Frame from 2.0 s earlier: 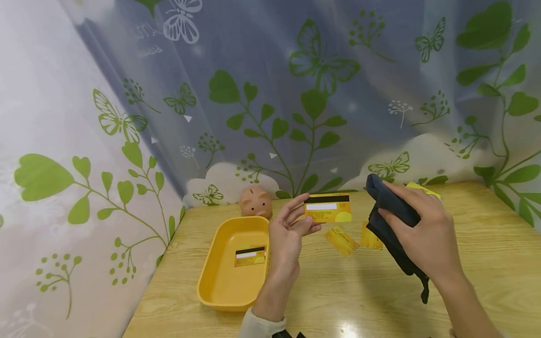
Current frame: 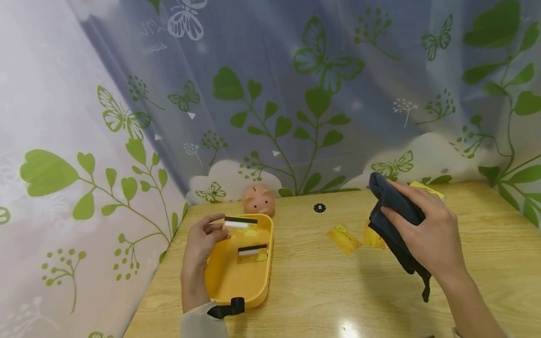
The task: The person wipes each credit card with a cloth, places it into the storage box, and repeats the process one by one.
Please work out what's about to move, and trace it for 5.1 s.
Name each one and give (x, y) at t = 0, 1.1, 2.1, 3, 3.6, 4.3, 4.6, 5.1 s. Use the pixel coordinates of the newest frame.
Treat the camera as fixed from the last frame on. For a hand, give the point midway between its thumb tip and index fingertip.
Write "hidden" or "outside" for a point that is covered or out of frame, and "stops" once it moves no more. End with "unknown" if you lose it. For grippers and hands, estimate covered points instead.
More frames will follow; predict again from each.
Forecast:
dark blue cloth: (395, 223) (395, 224) (391, 225) (394, 223) (400, 220) (411, 220) stops
yellow credit card: (240, 227) (241, 244) (250, 251) (257, 255) stops
left hand: (229, 220) (235, 237) (240, 240) (239, 236) (283, 216) (337, 235) stops
right hand: (379, 195) (379, 195) (375, 197) (378, 194) (385, 192) (395, 189) stops

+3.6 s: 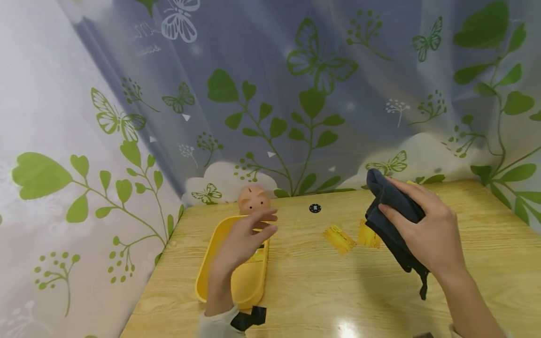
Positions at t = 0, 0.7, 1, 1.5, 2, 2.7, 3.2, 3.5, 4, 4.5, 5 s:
dark blue cloth: (392, 220) (402, 220) (401, 220) (400, 220) (400, 220) (400, 220) (400, 220) (398, 220) (391, 223) (358, 237) (346, 239)
yellow credit card: (340, 239) (340, 239) (341, 241) (342, 241) (344, 241) (343, 244) (336, 244) (332, 235) (337, 220) (329, 215) (351, 201)
left hand: (277, 216) (332, 235) (334, 235) (336, 234) (336, 234) (334, 236) (329, 237) (323, 236) (325, 219) (325, 210) (326, 208)
right hand: (377, 192) (387, 189) (386, 189) (385, 190) (385, 189) (386, 190) (385, 190) (383, 190) (373, 194) (341, 210) (331, 215)

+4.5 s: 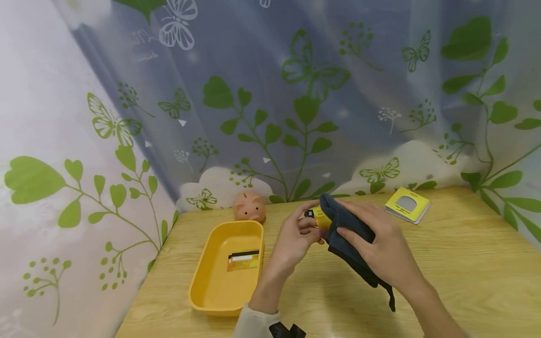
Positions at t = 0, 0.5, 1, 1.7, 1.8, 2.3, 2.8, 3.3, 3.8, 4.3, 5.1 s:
dark blue cloth: (352, 240) (340, 243) (343, 242) (364, 235) (369, 233) (359, 237) (336, 248) (352, 241) (377, 232) (350, 243) (361, 238)
yellow credit card: (323, 219) (345, 205) (344, 203) (324, 212) (324, 211) (322, 213) (339, 208) (319, 214) (327, 212) (334, 206) (325, 214)
left hand: (319, 214) (321, 212) (319, 210) (312, 206) (310, 205) (313, 207) (318, 212) (315, 208) (311, 207) (316, 209) (317, 209)
right hand: (335, 214) (325, 219) (327, 221) (343, 211) (348, 209) (341, 212) (320, 227) (333, 218) (356, 205) (331, 220) (341, 214)

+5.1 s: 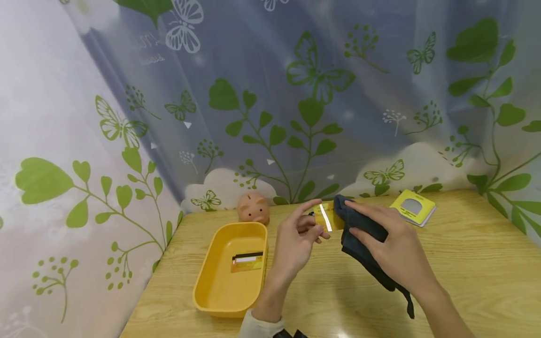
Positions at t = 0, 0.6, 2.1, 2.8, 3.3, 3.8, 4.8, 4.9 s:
dark blue cloth: (366, 240) (388, 231) (381, 231) (388, 228) (355, 242) (342, 247) (380, 232) (375, 234)
yellow credit card: (330, 216) (333, 215) (341, 220) (334, 213) (337, 205) (341, 207) (327, 214) (327, 213)
right hand: (345, 216) (369, 203) (362, 204) (369, 201) (335, 220) (324, 228) (359, 206) (357, 208)

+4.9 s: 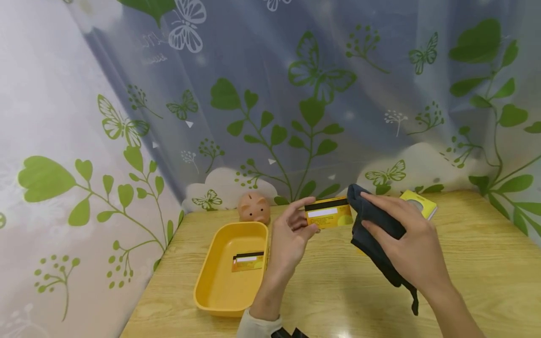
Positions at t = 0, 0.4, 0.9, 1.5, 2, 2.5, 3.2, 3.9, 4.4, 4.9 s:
dark blue cloth: (377, 234) (353, 244) (339, 252) (358, 244) (380, 233) (373, 234) (358, 245) (391, 228) stops
yellow credit card: (328, 213) (321, 214) (338, 210) (323, 214) (326, 213) (324, 211) (322, 214) (312, 205) (264, 213) (245, 224)
left hand: (315, 211) (318, 211) (321, 213) (318, 212) (312, 209) (311, 208) (316, 210) (298, 204) (256, 211) (236, 220)
right hand: (358, 208) (335, 222) (322, 231) (338, 219) (360, 207) (355, 210) (338, 219) (373, 201) stops

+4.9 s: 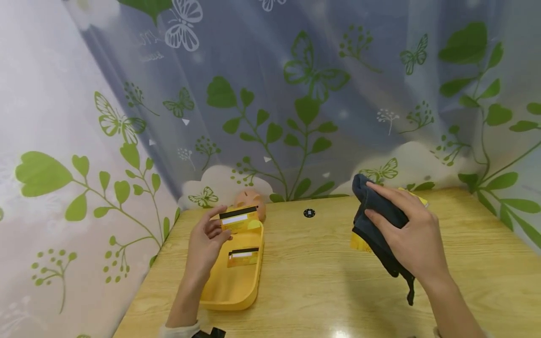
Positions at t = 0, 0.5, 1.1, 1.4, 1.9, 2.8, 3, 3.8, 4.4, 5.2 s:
dark blue cloth: (379, 223) (381, 223) (380, 224) (380, 224) (379, 224) (379, 223) (379, 223) (380, 223) (396, 218) (408, 218)
yellow credit card: (240, 220) (226, 231) (230, 250) (235, 254) (235, 255) (241, 254) (242, 254) (247, 256) stops
left hand: (231, 216) (220, 228) (225, 244) (227, 247) (227, 248) (232, 244) (231, 243) (235, 239) (262, 219) (331, 222)
right hand: (363, 196) (365, 196) (363, 197) (364, 197) (362, 198) (362, 198) (362, 198) (363, 197) (379, 191) (389, 190)

